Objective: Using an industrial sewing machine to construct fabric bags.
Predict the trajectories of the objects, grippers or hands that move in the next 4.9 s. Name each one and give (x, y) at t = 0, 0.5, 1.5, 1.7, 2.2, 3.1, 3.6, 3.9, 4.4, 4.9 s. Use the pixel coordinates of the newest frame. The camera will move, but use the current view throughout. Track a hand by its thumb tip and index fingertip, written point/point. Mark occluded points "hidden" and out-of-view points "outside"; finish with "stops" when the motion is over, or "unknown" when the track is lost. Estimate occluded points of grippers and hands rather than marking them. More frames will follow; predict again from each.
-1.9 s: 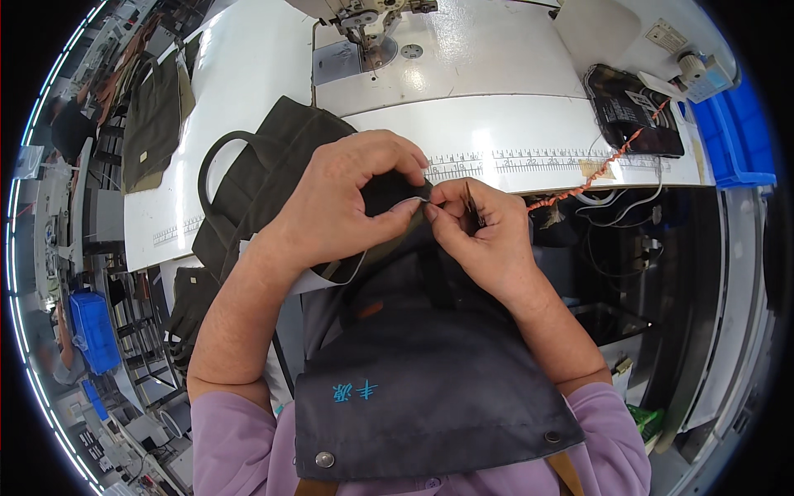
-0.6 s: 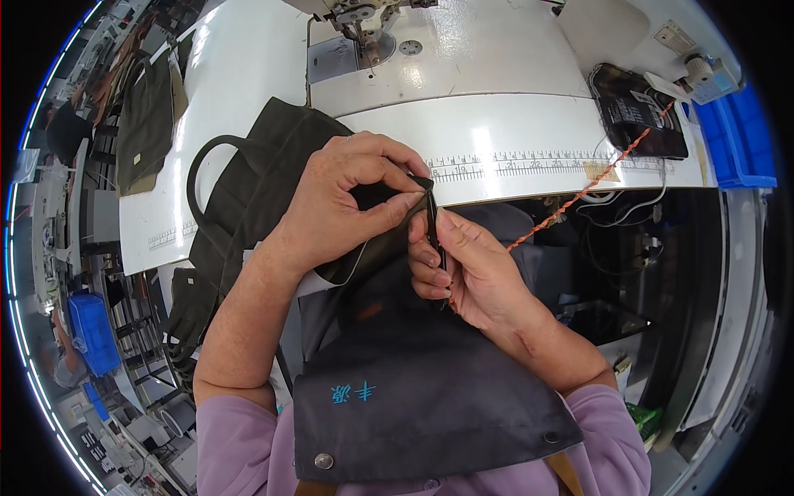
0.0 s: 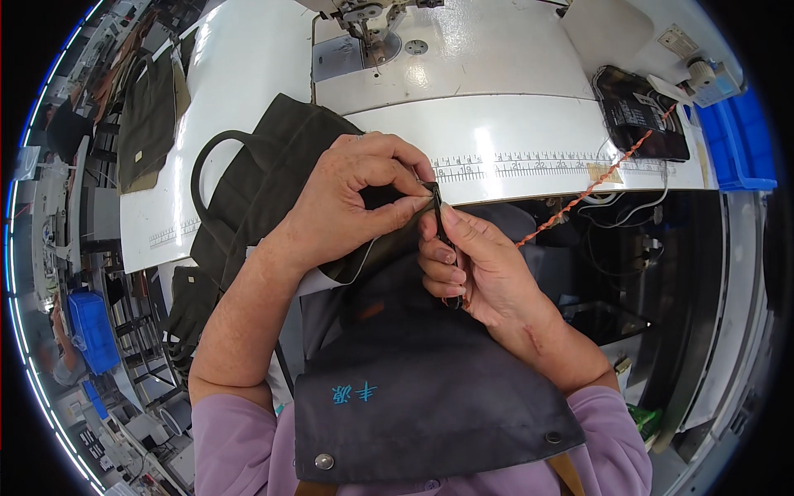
dark olive fabric tote bag: (285, 181) (288, 184) (276, 179) (259, 160) (266, 167) (266, 186) stops
black thread snips on orange cord: (443, 236) (489, 225) (499, 222) (466, 227) (435, 238) (428, 237) (427, 240) (424, 243) (423, 244) (430, 234)
left hand: (413, 207)/(414, 200) (411, 211)/(409, 205) (391, 188)/(392, 179) (371, 193)/(370, 190) (331, 230)/(342, 223) (354, 238)/(352, 233) (354, 237)/(352, 234) (352, 238)/(349, 232) (357, 236)/(357, 232) (361, 239)/(365, 229)
right hand: (450, 202)/(429, 234) (435, 222)/(443, 202) (451, 209)/(443, 216) (422, 224)/(417, 229) (387, 237)/(377, 233) (384, 238)/(376, 231) (386, 241)/(380, 227) (379, 243)/(376, 229) (381, 244)/(377, 235) (378, 238)/(369, 236)

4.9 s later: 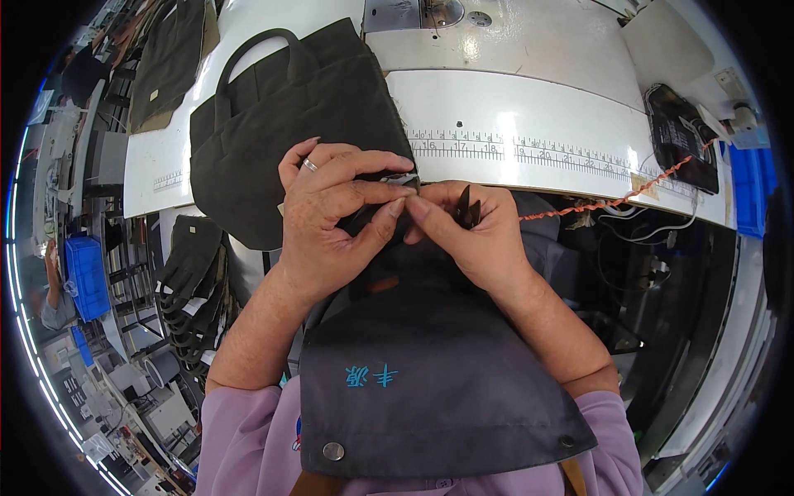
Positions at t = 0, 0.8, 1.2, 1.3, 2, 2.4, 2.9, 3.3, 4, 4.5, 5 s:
dark olive fabric tote bag: (298, 129) (303, 126) (310, 130) (309, 128) (312, 46) (315, 36) (317, 33) (309, 39) (304, 35) (312, 4) (319, 1)
black thread snips on orange cord: (466, 212) (478, 204) (487, 206) (491, 210) (638, 222) (694, 231) (692, 211) (646, 173) (469, 92) (473, 69) (489, 78)
left hand: (391, 206)/(399, 195) (382, 203)/(409, 189) (395, 199)/(411, 188) (399, 197)/(413, 186) (367, 108)/(393, 97) (367, 90)/(384, 81) (365, 86)/(383, 78) (368, 87)/(382, 79) (386, 70)/(408, 59) (407, 41)/(419, 32) (393, 53)/(419, 39)
right hand: (411, 207)/(401, 203) (422, 200)/(410, 208) (431, 204)/(423, 206) (433, 207)/(435, 195) (443, 124)/(429, 107) (679, 175)/(700, 173) (676, 179)/(699, 181) (638, 167)/(656, 162) (451, 75)/(439, 62) (462, 52)/(445, 36) (464, 76)/(443, 41)

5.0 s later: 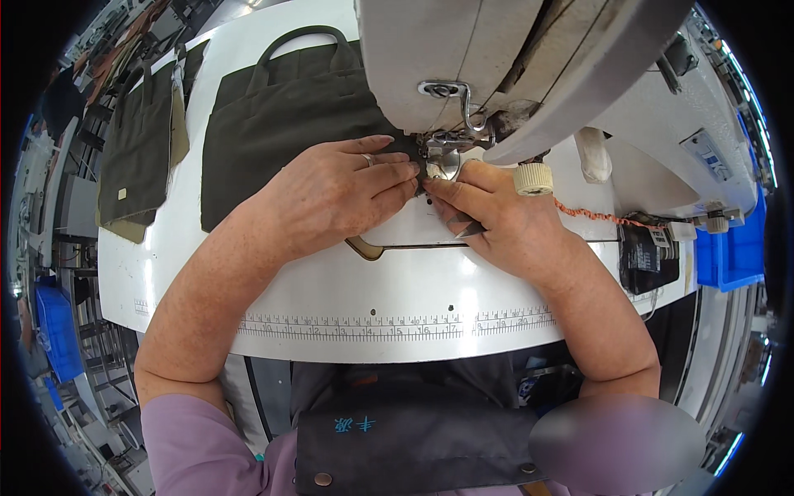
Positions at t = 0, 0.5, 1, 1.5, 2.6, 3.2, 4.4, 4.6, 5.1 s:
dark olive fabric tote bag: (298, 124) (296, 125) (296, 119) (297, 117) (275, 207) (284, 235) (326, 266) (328, 269) (336, 279)
black thread snips on orange cord: (473, 227) (464, 215) (465, 214) (472, 210) (457, 193) (457, 193) (494, 149) (511, 138) (552, 169)
left hand: (379, 200)/(406, 184) (381, 190)/(410, 174) (382, 182)/(410, 162) (380, 176)/(406, 156) (387, 200)/(386, 169) (391, 224)/(410, 164) (442, 238)/(418, 158) unknown
right hand: (448, 220)/(431, 185) (447, 210)/(431, 176) (448, 211)/(432, 173) (448, 208)/(439, 181) (446, 194)/(431, 164) (446, 193)/(430, 163) (477, 157)/(484, 136) (491, 148)/(505, 123) (457, 363)/(459, 346)

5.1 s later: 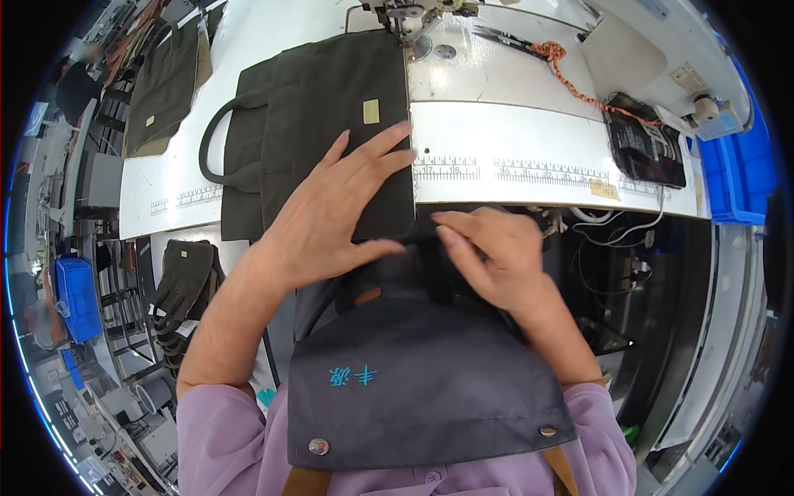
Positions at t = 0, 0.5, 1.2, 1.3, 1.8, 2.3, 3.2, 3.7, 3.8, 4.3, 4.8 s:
left hand: (402, 245)/(415, 150) (361, 219)/(369, 207) (379, 243)/(395, 219) (376, 241)/(393, 222) (375, 227)/(383, 218) (359, 213)/(364, 207) (387, 240)/(398, 222) (383, 238)/(394, 229) (382, 239)/(396, 230) (388, 242)/(400, 231) (383, 240)/(392, 230)
right hand: (442, 228)/(443, 207) (386, 239)/(382, 244) (389, 245)/(403, 254) (391, 245)/(405, 254) (394, 244)/(397, 243) (400, 229)/(385, 222) (401, 233)/(395, 249) (400, 237)/(399, 256) (400, 238)/(399, 256) (408, 252)/(399, 258) (428, 230)/(424, 203)

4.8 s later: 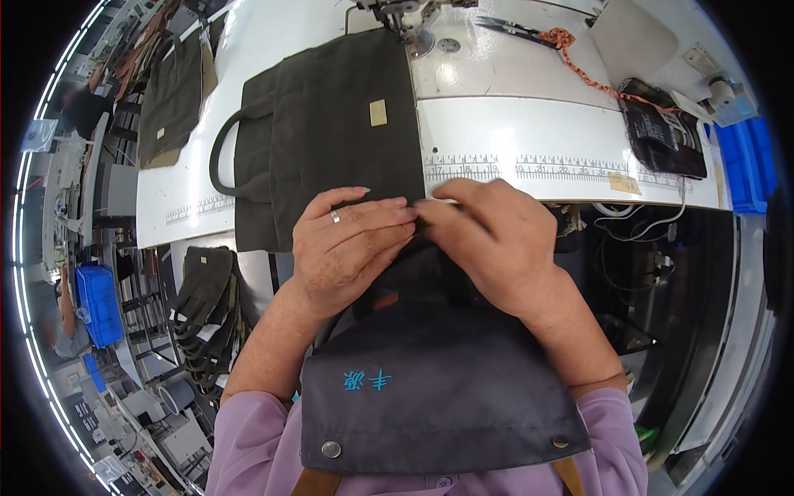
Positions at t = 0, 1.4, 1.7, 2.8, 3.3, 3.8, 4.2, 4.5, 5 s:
dark olive fabric tote bag: (329, 140) (319, 132) (318, 103) (312, 53) (310, 38) (307, 30) (303, 34) (288, 57) (285, 69)
left hand: (397, 240)/(406, 231) (410, 171)/(422, 122) (409, 132)/(419, 93) (387, 115)/(402, 86) (384, 84)/(404, 70) (382, 69)/(401, 56) (377, 70)/(401, 55) (372, 84)/(399, 59) unknown
right hand: (443, 230)/(437, 202) (441, 226)/(428, 213) (442, 185)/(434, 172) (420, 93)/(423, 84) (433, 83)/(429, 70) (434, 71)/(429, 60) stops

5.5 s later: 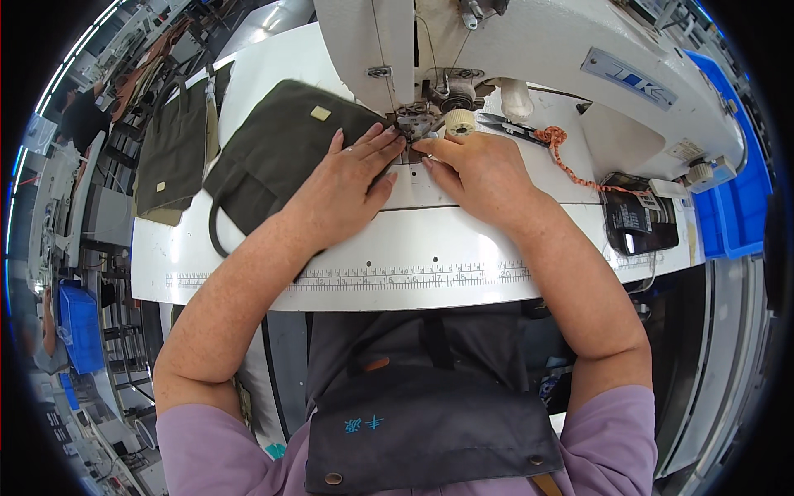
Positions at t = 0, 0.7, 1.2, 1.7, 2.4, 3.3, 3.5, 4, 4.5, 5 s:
dark olive fabric tote bag: (288, 164) (317, 235) (322, 222) (328, 214) (321, 211) (319, 155) (317, 154) (316, 150) (312, 131) (291, 239)
left hand: (387, 175)/(399, 142) (401, 186)/(405, 149) (398, 164)/(396, 133) (377, 252)/(399, 227) (371, 252)/(393, 220) (379, 172)/(400, 147) (379, 172)/(399, 146) (387, 183)/(402, 148) (380, 156)/(390, 123) (360, 314)/(380, 241)
right hand: (430, 164)/(424, 149) (430, 163)/(424, 151) (433, 159)/(426, 150) (432, 159)/(426, 155) (431, 193)/(418, 183) (432, 173)/(424, 150) (432, 179)/(423, 162) (431, 180)/(424, 163) (431, 170)/(426, 155) (439, 151)/(428, 138)

